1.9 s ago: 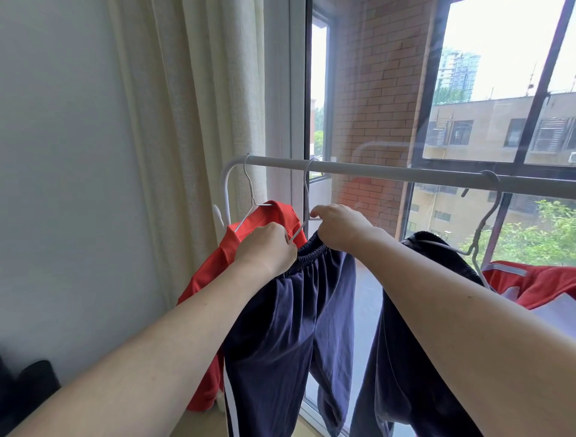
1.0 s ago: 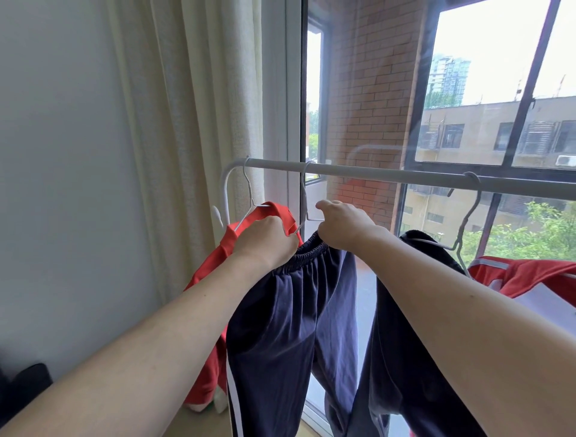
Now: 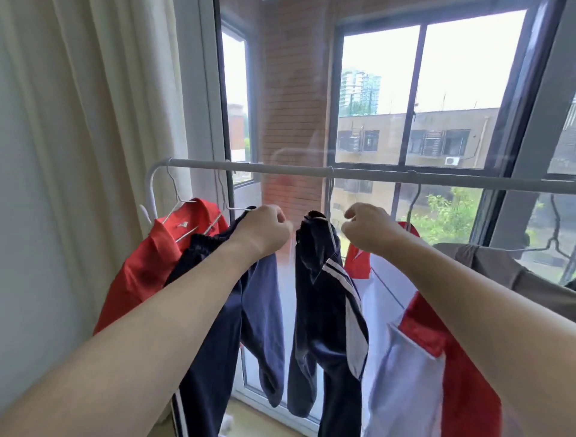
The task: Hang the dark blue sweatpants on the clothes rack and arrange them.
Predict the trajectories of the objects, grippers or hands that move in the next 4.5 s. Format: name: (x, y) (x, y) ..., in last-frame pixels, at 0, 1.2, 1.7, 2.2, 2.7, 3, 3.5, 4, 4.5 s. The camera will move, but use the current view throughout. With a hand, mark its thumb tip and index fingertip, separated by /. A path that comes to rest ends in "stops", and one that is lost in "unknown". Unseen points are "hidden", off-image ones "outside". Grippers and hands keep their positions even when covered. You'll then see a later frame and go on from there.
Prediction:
dark blue sweatpants with white stripes: (328, 324) (327, 313) (308, 314) (285, 319) (294, 318) (282, 343) (231, 429) outside outside
left hand: (285, 222)/(286, 225) (326, 227)/(333, 238) (318, 211)/(325, 223) (319, 202)/(321, 219) (319, 202)/(320, 221) (310, 222)/(309, 244) (196, 318)/(184, 354) outside (210, 374)/(202, 402)
right hand: (352, 225)/(347, 224) (368, 256)/(360, 256) (362, 237)/(351, 236) (362, 228)/(348, 213) (362, 219)/(348, 206) (323, 214)/(309, 205) (259, 293)/(266, 307) (234, 322)/(277, 350) (228, 330)/(251, 364)

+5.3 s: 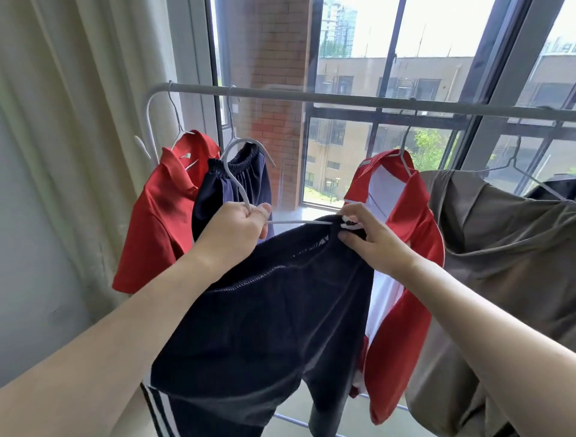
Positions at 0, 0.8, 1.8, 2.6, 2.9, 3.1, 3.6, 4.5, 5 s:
dark blue sweatpants with white stripes: (265, 329) (272, 320) (272, 325) (285, 267) (289, 238) (292, 230) (298, 222) (302, 222) (305, 225)
left hand: (267, 201)/(260, 235) (284, 203)/(270, 233) (231, 230)/(218, 256) (276, 197)/(272, 210) (283, 170)/(277, 183) (285, 161)/(280, 173) (286, 154)/(283, 165) (294, 153)/(288, 165) (296, 162)/(290, 172)
right hand: (338, 233)/(337, 220) (344, 236)/(330, 231) (312, 215)/(312, 232) (312, 170)/(306, 176) (309, 149)/(301, 152) (304, 141)/(296, 140) (305, 134)/(299, 140) (307, 134)/(305, 143) (309, 143)/(306, 152)

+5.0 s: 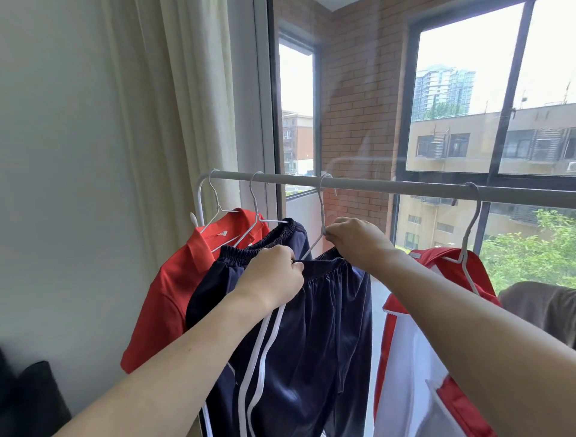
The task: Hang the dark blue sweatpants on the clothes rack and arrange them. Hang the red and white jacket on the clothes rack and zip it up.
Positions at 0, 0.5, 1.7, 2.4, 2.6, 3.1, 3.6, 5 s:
dark blue sweatpants with white stripes: (308, 342) (306, 348) (315, 349) (307, 348) (306, 348) (306, 346) (288, 364) (333, 283)
red and white jacket: (423, 369) (423, 369) (423, 369) (423, 369) (423, 369) (423, 369) (423, 369) (472, 429)
left hand: (299, 259)/(291, 270) (299, 261)/(289, 274) (304, 276)/(294, 277) (303, 270)/(292, 268) (302, 270)/(291, 268) (306, 255)/(288, 254) (320, 237)/(307, 219) (475, 234)/(465, 243)
right hand: (332, 232)/(330, 241) (330, 233)/(330, 243) (345, 237)/(329, 227) (344, 237)/(330, 229) (343, 236)/(329, 228) (347, 236)/(339, 228) (386, 244)/(380, 224) (500, 324)/(519, 336)

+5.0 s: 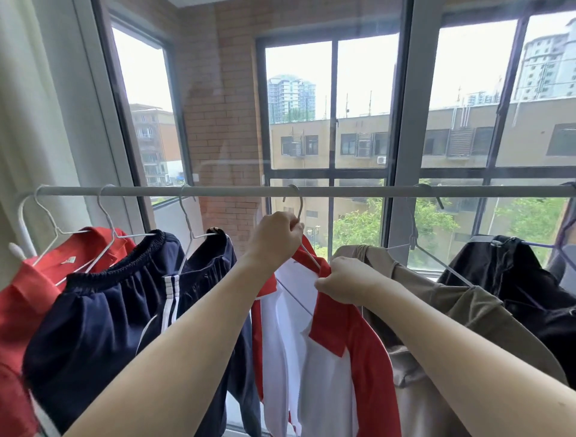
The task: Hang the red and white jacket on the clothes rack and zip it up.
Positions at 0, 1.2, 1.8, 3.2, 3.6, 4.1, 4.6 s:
red and white jacket: (320, 356) (324, 358) (316, 370) (323, 372) (323, 368) (326, 361) (328, 364)
left hand: (301, 221)/(298, 228) (305, 219)/(309, 231) (308, 222)/(314, 231) (290, 249)/(299, 241) (283, 268)/(278, 256) (285, 276)/(291, 279) (296, 293)/(297, 280)
right hand: (320, 278)/(330, 283) (323, 274)/(335, 283) (308, 278)/(320, 291) (317, 275)/(334, 286) (317, 274)/(330, 281) (316, 272)/(328, 290) (323, 272)/(333, 290)

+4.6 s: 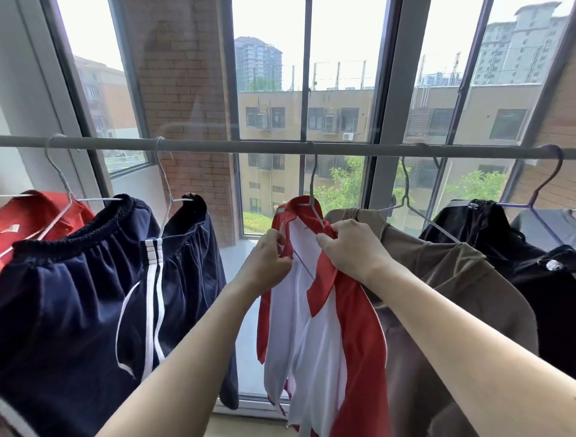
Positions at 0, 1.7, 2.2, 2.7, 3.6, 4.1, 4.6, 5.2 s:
red and white jacket: (320, 324) (344, 316) (343, 318) (343, 319) (311, 321) (314, 324) (326, 332) (317, 332)
left hand: (287, 258)/(287, 245) (275, 399)/(273, 400) unknown
right hand: (320, 233)/(330, 251) (282, 388)/(281, 363) unknown

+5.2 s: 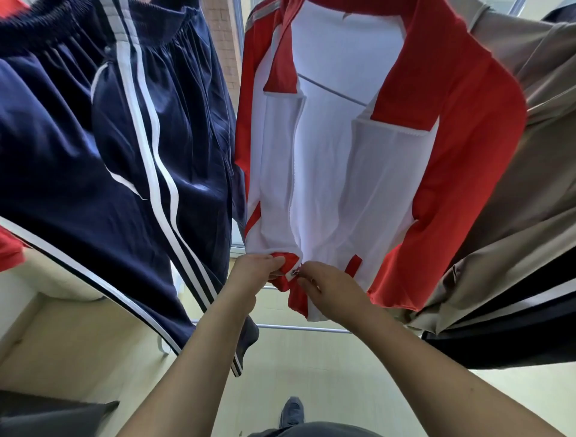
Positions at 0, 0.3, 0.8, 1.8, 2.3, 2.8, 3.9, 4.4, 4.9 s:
red and white jacket: (356, 167) (357, 166) (359, 169) (359, 174) (360, 160) (371, 151) (382, 151) (386, 147) (369, 148)
left hand: (284, 256)/(270, 256) (291, 270)/(284, 280) (272, 312)/(269, 323) (306, 179)/(303, 188) (305, 185)/(306, 185) (332, 69)/(317, 33) outside outside outside
right hand: (302, 274)/(299, 278) (301, 262)/(305, 273) (314, 213)/(329, 215) (311, 89)/(313, 98) outside outside (431, 63)/(418, 93) (427, 58)/(489, 35) (402, 29)/(397, 59)

